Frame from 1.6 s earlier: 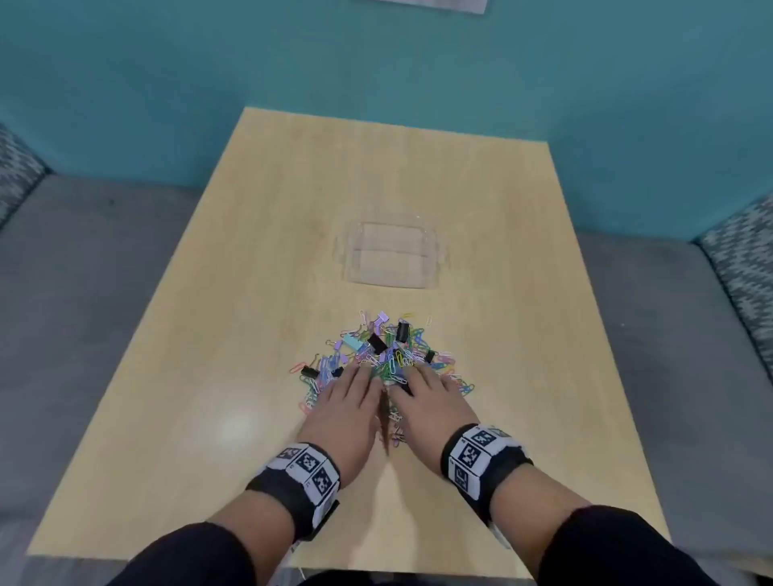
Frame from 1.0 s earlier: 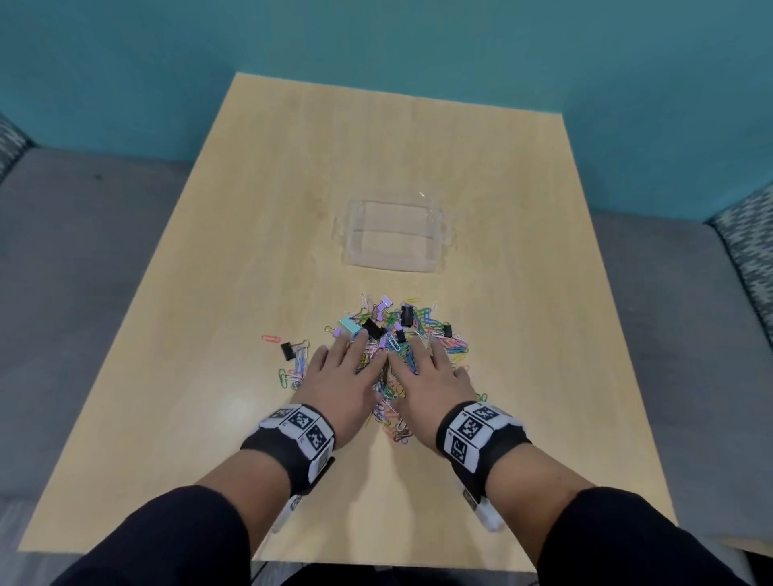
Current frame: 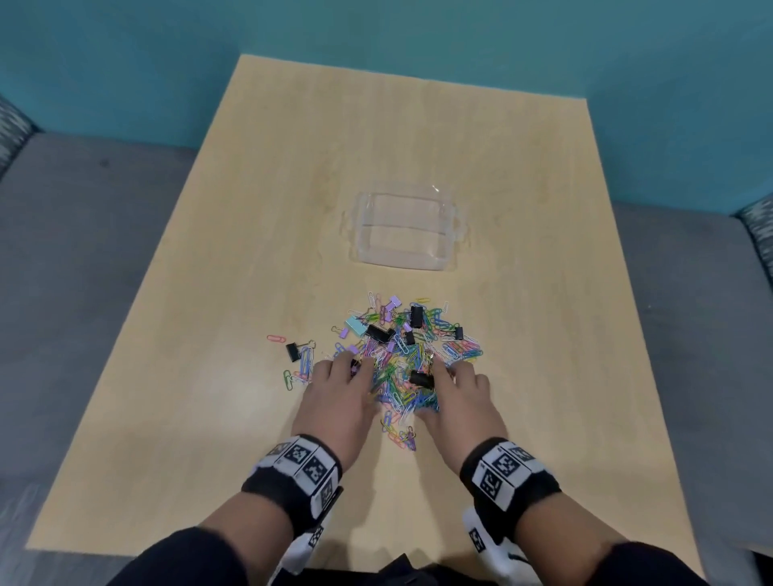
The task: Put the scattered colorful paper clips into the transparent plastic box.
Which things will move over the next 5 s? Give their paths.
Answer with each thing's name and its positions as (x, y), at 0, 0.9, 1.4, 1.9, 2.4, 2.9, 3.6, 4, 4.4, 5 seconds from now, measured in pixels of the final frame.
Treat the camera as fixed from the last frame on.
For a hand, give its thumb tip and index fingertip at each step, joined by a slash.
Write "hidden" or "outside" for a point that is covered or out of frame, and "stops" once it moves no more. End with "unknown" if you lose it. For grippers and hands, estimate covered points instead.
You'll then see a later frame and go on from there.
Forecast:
small black binder clip: (355, 366) (352, 378) (352, 378) (352, 378) (352, 378) (352, 378) (364, 381) stops
bunch of colorful paper clips: hidden (340, 389) (361, 281) (401, 233) hidden hidden hidden hidden hidden hidden
bunch of colorful paper clips: hidden (464, 398) (459, 288) (416, 237) hidden hidden hidden hidden hidden hidden
bunch of colorful paper clips: hidden hidden hidden hidden hidden hidden hidden hidden (345, 401) (393, 229)
bunch of colorful paper clips: hidden hidden hidden hidden hidden hidden hidden hidden (429, 404) (423, 229)
left hand: (375, 410)/(368, 367) (331, 395)/(332, 391) (360, 278)/(357, 270) (366, 221)/(370, 214) (309, 433)/(305, 407) (355, 430)/(344, 395) (344, 449)/(380, 405) (325, 445)/(347, 428) (343, 410)/(349, 404) (381, 228)/(385, 220)
right hand: (418, 409)/(435, 361) (464, 411)/(462, 406) (456, 309)/(463, 293) (446, 239)/(449, 222) (454, 489)/(448, 431) (400, 479)/(396, 417) (413, 423)/(398, 398) (441, 426)/(418, 413) (438, 416)/(428, 407) (435, 232)/(432, 222)

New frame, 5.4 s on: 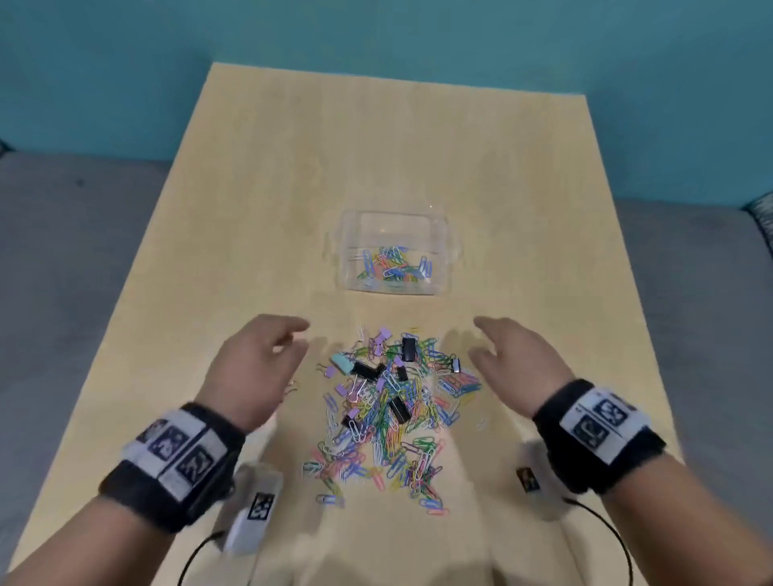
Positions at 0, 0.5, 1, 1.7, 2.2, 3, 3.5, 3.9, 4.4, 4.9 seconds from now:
small black binder clip: (348, 422) (348, 422) (348, 422) (348, 422) (350, 430) (328, 429) (313, 429) (312, 435) (292, 428) (272, 421)
pile of colorful paper clips: (388, 425) (390, 432) (381, 434) (382, 426) (388, 408) (392, 415) (392, 409) (388, 408) (388, 408) (404, 391)
left hand: (303, 339)/(309, 328) (332, 517)/(332, 459) (290, 447)/(275, 401) (341, 510)/(337, 451) (341, 491)/(340, 441) (304, 465)/(327, 438) (307, 464)/(311, 453) (310, 441)/(308, 440) (329, 442)/(339, 431) (336, 417)/(340, 419)
right hand: (475, 350)/(477, 324) (441, 424)/(459, 370) (423, 462)/(432, 412) (407, 513)/(409, 452) (377, 513)/(367, 446) (374, 515)/(358, 452) (357, 496)/(335, 433) (372, 505)/(360, 452) (371, 496)/(360, 448) (372, 461)/(357, 406)

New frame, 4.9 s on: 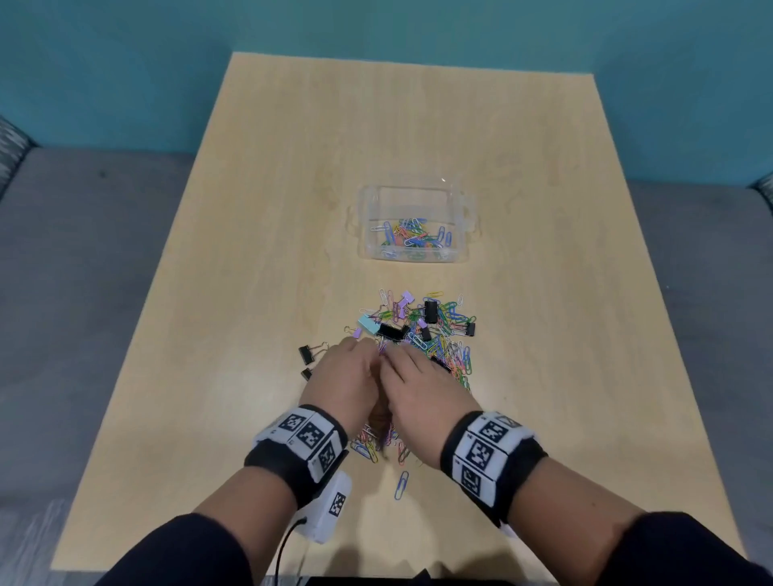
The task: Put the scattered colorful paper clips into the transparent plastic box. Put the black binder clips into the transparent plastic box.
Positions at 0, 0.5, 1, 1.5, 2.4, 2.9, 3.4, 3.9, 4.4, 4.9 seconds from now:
large black binder clip: (390, 332) (390, 332) (373, 356) (359, 376) hidden hidden (269, 404) stops
pile of colorful paper clips: (429, 348) (417, 361) (416, 371) (416, 371) (424, 360) (416, 377) (415, 376) (412, 376) (425, 377) (420, 371)
left hand: (366, 371)/(371, 371) (336, 382)/(354, 365) (356, 374)/(375, 364) (355, 374)/(358, 372) (305, 401)/(324, 377) (341, 374)/(364, 326) (336, 442)/(367, 407) (339, 426)/(371, 400) (293, 415)/(332, 391) (338, 428)/(355, 394)
right hand: (401, 412)/(385, 363) (408, 439)/(390, 398) (409, 448)/(395, 397) (422, 450)/(406, 404) (357, 416)/(355, 370) (415, 450)/(395, 414) (404, 481)/(387, 418) (413, 459)/(398, 417) (372, 431)/(352, 381) (397, 448)/(380, 400)

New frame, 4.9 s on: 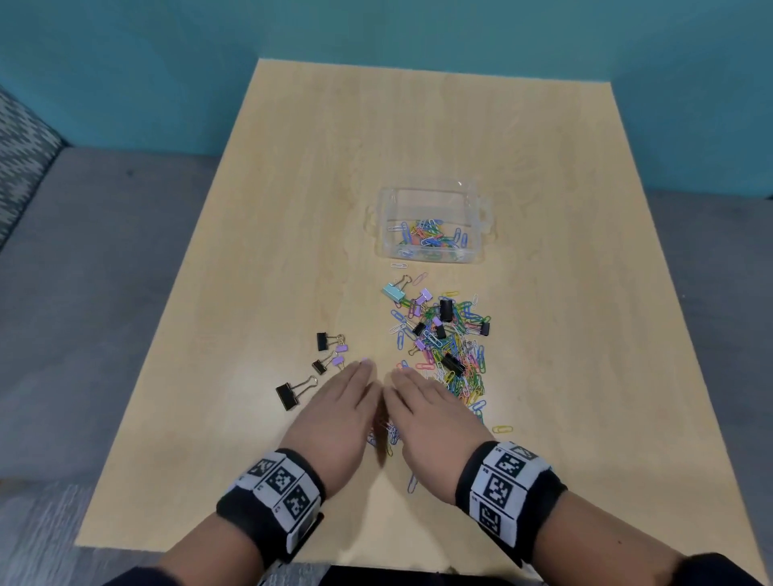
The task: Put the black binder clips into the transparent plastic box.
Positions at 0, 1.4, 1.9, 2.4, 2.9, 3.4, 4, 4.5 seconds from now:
pile of colorful paper clips: (435, 367) (426, 395) (433, 408) (430, 389) (438, 387) (434, 411) stops
bunch of colorful paper clips: hidden hidden hidden hidden hidden (418, 363) (421, 228) hidden
bunch of colorful paper clips: hidden hidden hidden hidden hidden (479, 369) (450, 228) hidden
left hand: (353, 420)/(369, 388) (388, 372)/(390, 335) (390, 486)/(368, 416) (418, 468)/(419, 413) (408, 431)/(421, 418) (422, 373)/(420, 365) (406, 223)/(410, 210) (362, 423)/(392, 380)
right hand: (411, 442)/(394, 394) (460, 439)/(454, 395) (475, 460)/(487, 399) (449, 441)/(442, 404) (473, 415)/(457, 406) (477, 383)/(478, 363) (460, 221)/(460, 209) (459, 430)/(445, 409)

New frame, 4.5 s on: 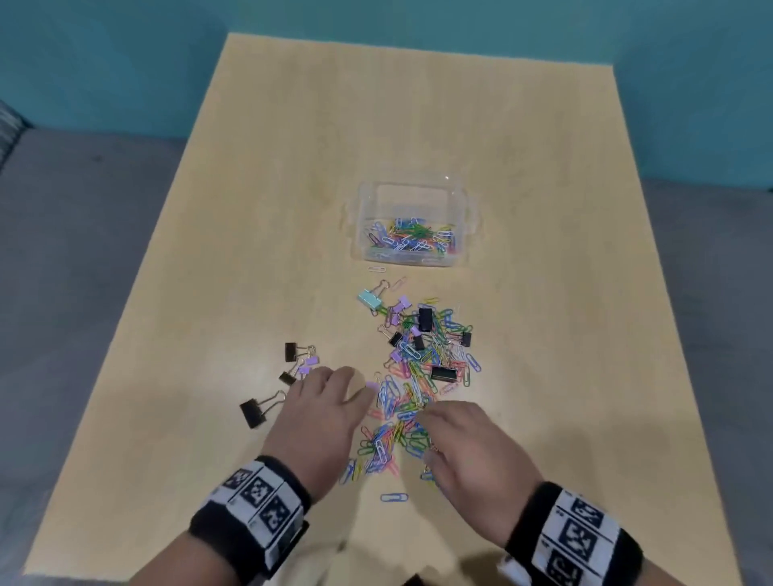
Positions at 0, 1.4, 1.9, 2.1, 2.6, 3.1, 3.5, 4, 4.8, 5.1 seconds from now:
large black binder clip: (443, 375) hidden (528, 364) (529, 365) stops
small black binder clip: (465, 338) (465, 338) (465, 338) (466, 340) (504, 327) (516, 321) stops
small black binder clip: (419, 343) (419, 343) (419, 343) (419, 343) (419, 343) (419, 343) (419, 343) (419, 343) (377, 334) (360, 331)
pile of colorful paper clips: (400, 420) (400, 420) (400, 420) (400, 420) (400, 420) (400, 420) (400, 420) (402, 433) (410, 439) (405, 423)
left hand: (331, 442)/(364, 395) (391, 365)/(390, 353) (384, 361)/(390, 349) (353, 340)/(354, 331) (380, 342)/(390, 338) (352, 342)/(368, 337) (359, 367)/(373, 348) (382, 396)/(401, 387) (413, 341)/(426, 333) (345, 329)/(354, 330)
right hand: (431, 457)/(418, 431) (429, 371)/(439, 354) (522, 372)/(527, 355) (484, 357)/(477, 342) (514, 335)/(508, 322) (442, 416)/(447, 368) (435, 355)/(437, 311) (422, 438)/(432, 391) (440, 426)/(441, 395) (440, 381)/(439, 376)

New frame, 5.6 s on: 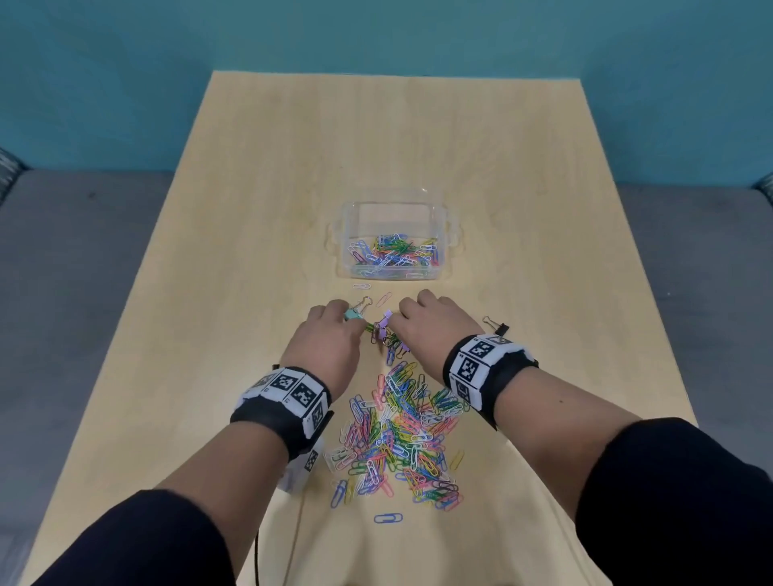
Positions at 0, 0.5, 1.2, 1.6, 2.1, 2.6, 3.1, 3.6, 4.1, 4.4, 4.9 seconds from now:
large black binder clip: (438, 322) (464, 314) stops
turquoise binder clip: (351, 314) (335, 314) (308, 313) stops
pile of colorful paper clips: (397, 437) (397, 437) (392, 436) (389, 434) (393, 440) (393, 440) (393, 440) (386, 443) (392, 445) (394, 459) (425, 446)
left hand: (350, 339)/(357, 330) (332, 319)/(335, 312) (338, 361)/(354, 332) (372, 397)/(363, 372) (355, 365)/(380, 322) (339, 377)/(368, 337) (351, 345)/(381, 306) (344, 375)/(367, 345) (376, 325)/(392, 286) (397, 367)/(406, 339) (407, 433)/(402, 390)
right hand: (427, 342)/(403, 322) (476, 327)/(472, 317) (416, 387)/(412, 342) (405, 442)/(421, 387) (419, 389)/(400, 348) (458, 392)/(441, 349) (403, 391)/(385, 337) (410, 406)/(391, 361) (412, 378)/(402, 343) (407, 417)/(405, 376) (437, 416)/(438, 381)

